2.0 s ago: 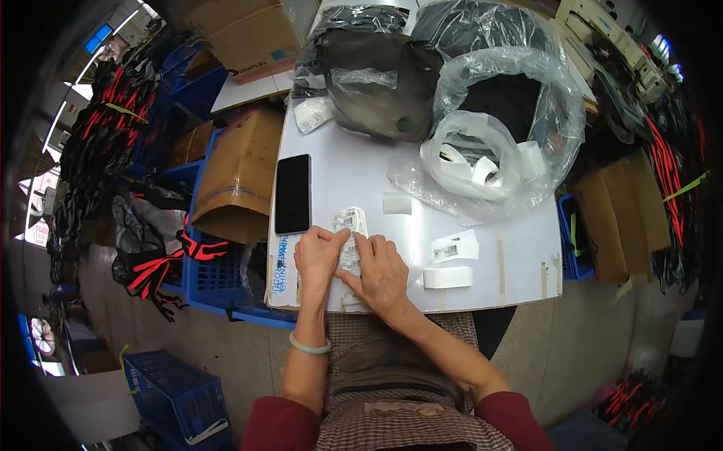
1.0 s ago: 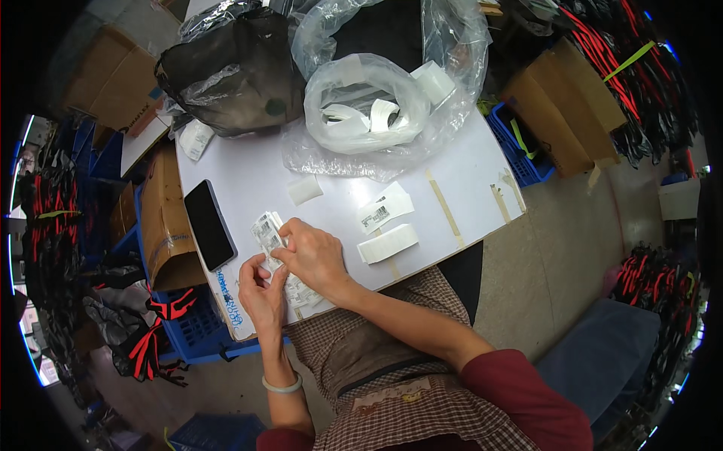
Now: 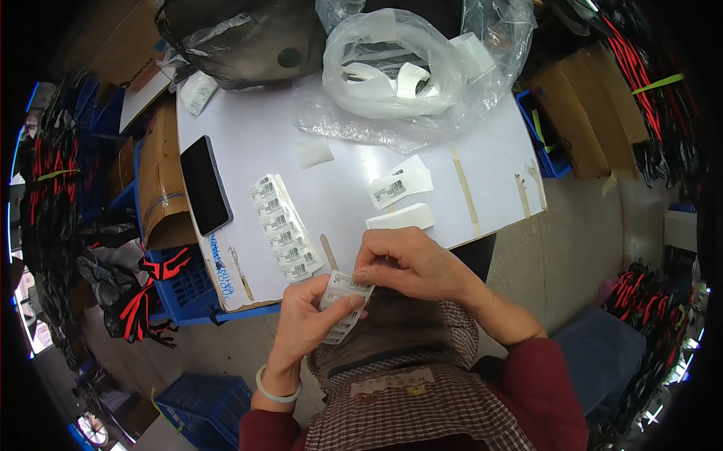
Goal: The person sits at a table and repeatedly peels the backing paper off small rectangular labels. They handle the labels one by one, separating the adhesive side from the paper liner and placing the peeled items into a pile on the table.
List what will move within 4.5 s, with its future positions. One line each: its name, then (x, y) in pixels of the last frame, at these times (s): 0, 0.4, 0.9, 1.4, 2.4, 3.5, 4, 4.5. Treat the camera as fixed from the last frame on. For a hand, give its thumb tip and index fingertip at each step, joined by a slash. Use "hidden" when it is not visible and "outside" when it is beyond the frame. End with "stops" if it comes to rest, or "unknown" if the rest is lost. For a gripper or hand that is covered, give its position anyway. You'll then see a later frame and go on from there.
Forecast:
barcode label backing strip: (342, 307) (363, 303) (368, 307) (361, 271) hidden hidden (339, 283) (343, 251)
barcode sticker: (351, 284) (374, 301) (380, 298) (433, 172) (400, 230) (397, 227) (397, 201) (387, 188)
left hand: (358, 299)/(360, 287) (377, 308)/(368, 299) (379, 308)/(373, 289) (362, 253)/(361, 258) (384, 233)/(370, 248) (382, 235)/(370, 249) (361, 220)/(344, 246) (367, 201)/(347, 220)
right hand: (361, 275)/(365, 271) (377, 289)/(382, 299) (400, 291)/(404, 280) (449, 224)/(448, 188) (415, 228)/(423, 227) (412, 221)/(422, 224) (412, 200)/(419, 202) (419, 196)/(434, 195)

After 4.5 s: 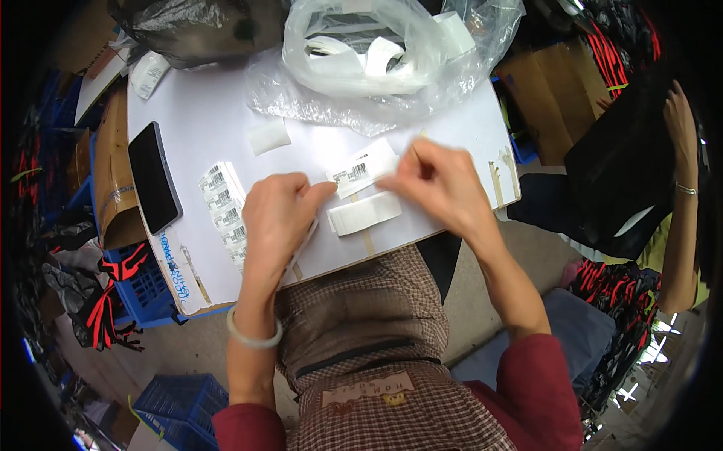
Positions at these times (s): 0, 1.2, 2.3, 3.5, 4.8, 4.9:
barcode label backing strip: (303, 245) (282, 346) (348, 328) (335, 256) (326, 253) (326, 253)
small white printed tag: hidden (348, 260) (364, 284) hidden hidden hidden
left hand: (328, 189)/(307, 210) (291, 303)/(294, 320) (345, 267)/(361, 273) (363, 248)/(336, 239) (350, 245)/(325, 233) (351, 245)/(326, 233)
right hand: (387, 183)/(404, 183) (344, 253)/(346, 237) (393, 277)/(379, 247) (383, 219)/(368, 196) (376, 228)/(352, 202) (376, 228)/(353, 202)

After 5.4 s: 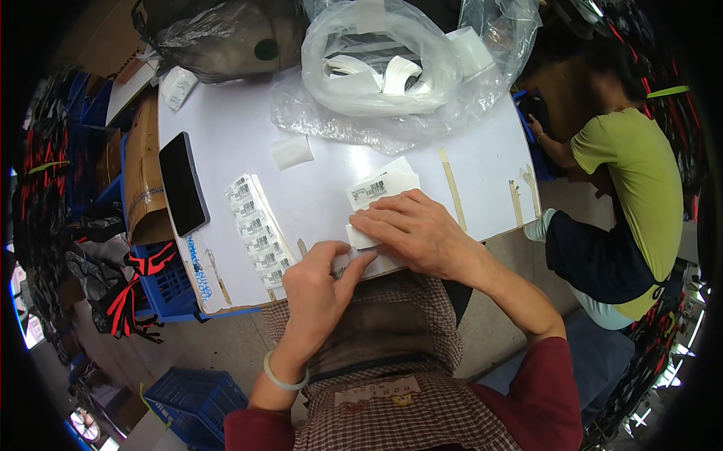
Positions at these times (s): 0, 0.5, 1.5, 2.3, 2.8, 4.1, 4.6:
barcode label backing strip: (339, 269) (339, 251) (347, 260) (340, 248) (343, 290) (383, 308) (345, 282)
barcode sticker: hidden hidden hidden hidden hidden (390, 287) (380, 235)
left hand: (366, 255)/(345, 252) (364, 236)/(348, 245) (373, 256)/(348, 246) (366, 234)/(349, 248) (362, 236)/(354, 249) (381, 296)/(374, 280) (360, 239)/(352, 254)
right hand: (383, 242)/(358, 217) (417, 249)/(403, 196) (414, 239)/(405, 213) (413, 238)/(405, 211) (412, 241)/(410, 235) (418, 275)/(423, 262) (397, 229)/(404, 229)

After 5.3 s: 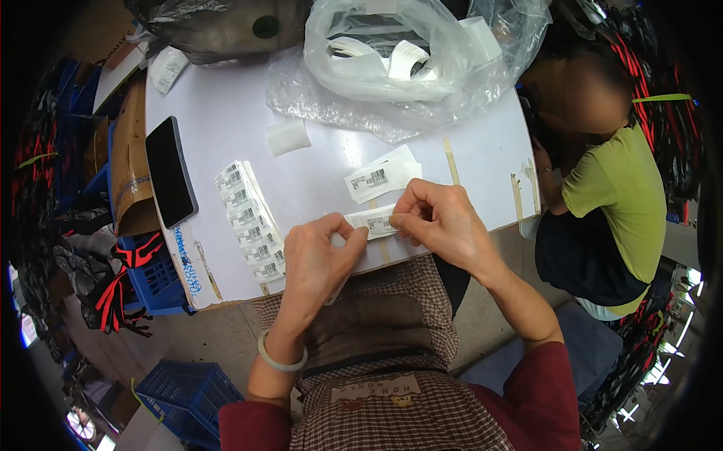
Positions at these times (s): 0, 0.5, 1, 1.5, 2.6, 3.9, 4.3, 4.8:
barcode label backing strip: (336, 289) (335, 289) (339, 283) (317, 252) (348, 285) (342, 281) (339, 277) (315, 266)
barcode sticker: (382, 223) (381, 222) (383, 223) (371, 180) (384, 177) (384, 177) (384, 177) hidden
barcode sticker: hidden hidden hidden hidden (343, 252) (386, 222) (385, 221) (377, 188)
left hand: (361, 230)/(346, 244) (360, 230)/(347, 243) (372, 223)/(347, 242) (347, 189)/(321, 205) (354, 252)/(351, 209) (363, 230)/(352, 247) (366, 228)/(352, 247) (349, 202)/(328, 225)
right hand: (397, 219)/(404, 218) (398, 214)/(404, 215) (395, 214)/(402, 215) (382, 175)/(396, 172) (368, 237)/(373, 225) (403, 216)/(411, 216) (401, 213)/(408, 214) (390, 187)/(397, 185)

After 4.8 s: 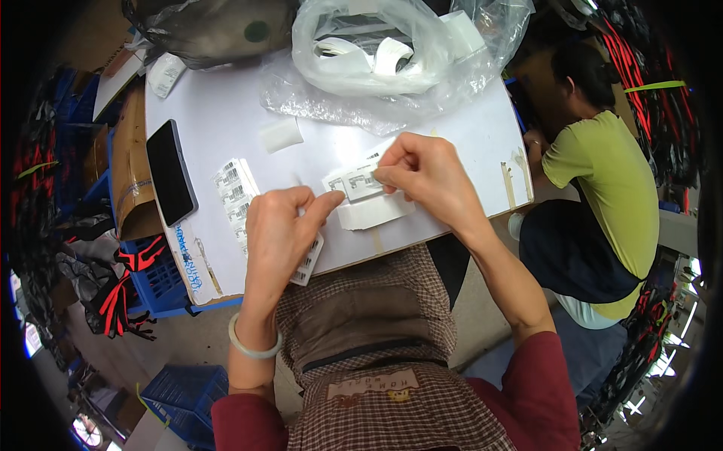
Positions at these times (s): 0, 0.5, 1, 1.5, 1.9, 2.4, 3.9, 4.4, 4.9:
barcode label backing strip: (308, 258) (342, 247) (356, 285) (336, 265) hidden hidden (347, 283) (283, 221) (297, 211)
barcode sticker: hidden (337, 229) (355, 266) (387, 210) (377, 215) (375, 214) (355, 174) stops
barcode sticker: hidden (343, 252) (356, 280) hidden hidden hidden (347, 264) (377, 168) (331, 189)
barcode sticker: hidden (348, 270) (358, 297) hidden hidden hidden (355, 280) hidden hidden
left hand: (339, 195)/(320, 218) (341, 195)/(348, 196) (362, 279)/(353, 266) (350, 230)/(341, 243) (356, 220)/(340, 237) (354, 220)/(341, 234) (355, 271)/(355, 258) (358, 244)/(334, 233) (365, 238)/(342, 231)
right hand: (378, 179)/(385, 176) (353, 225)/(355, 200) (381, 261)/(385, 253) (404, 207)/(409, 203) (391, 206)/(399, 205) (390, 208)/(400, 205) (372, 264)/(375, 254) (418, 222)/(399, 173) (378, 228)/(350, 191)

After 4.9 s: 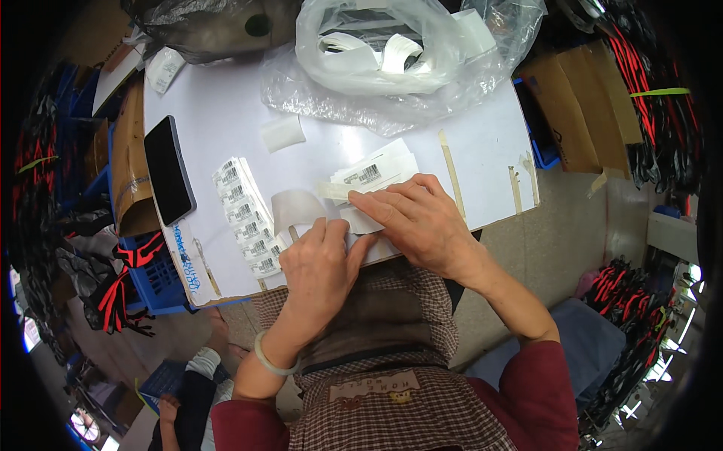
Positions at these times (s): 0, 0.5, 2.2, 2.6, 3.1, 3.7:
barcode label backing strip: (299, 212) (303, 214) (320, 230) (335, 261) (339, 257) (345, 258)
barcode sticker: (334, 191) (383, 213) (361, 186) (363, 179) stops
barcode sticker: hidden hidden hidden (343, 250) (384, 215) (381, 216)
left hand: (368, 241)/(345, 233) (363, 223)/(347, 242) (339, 188)/(326, 208) (343, 254)/(349, 229) (346, 240)/(342, 240) (361, 220)/(348, 235)
right hand: (383, 231)/(354, 193) (402, 220)/(406, 210) (373, 180)/(393, 167) (363, 247)/(362, 237) (404, 214)/(407, 214) (393, 209)/(400, 210)

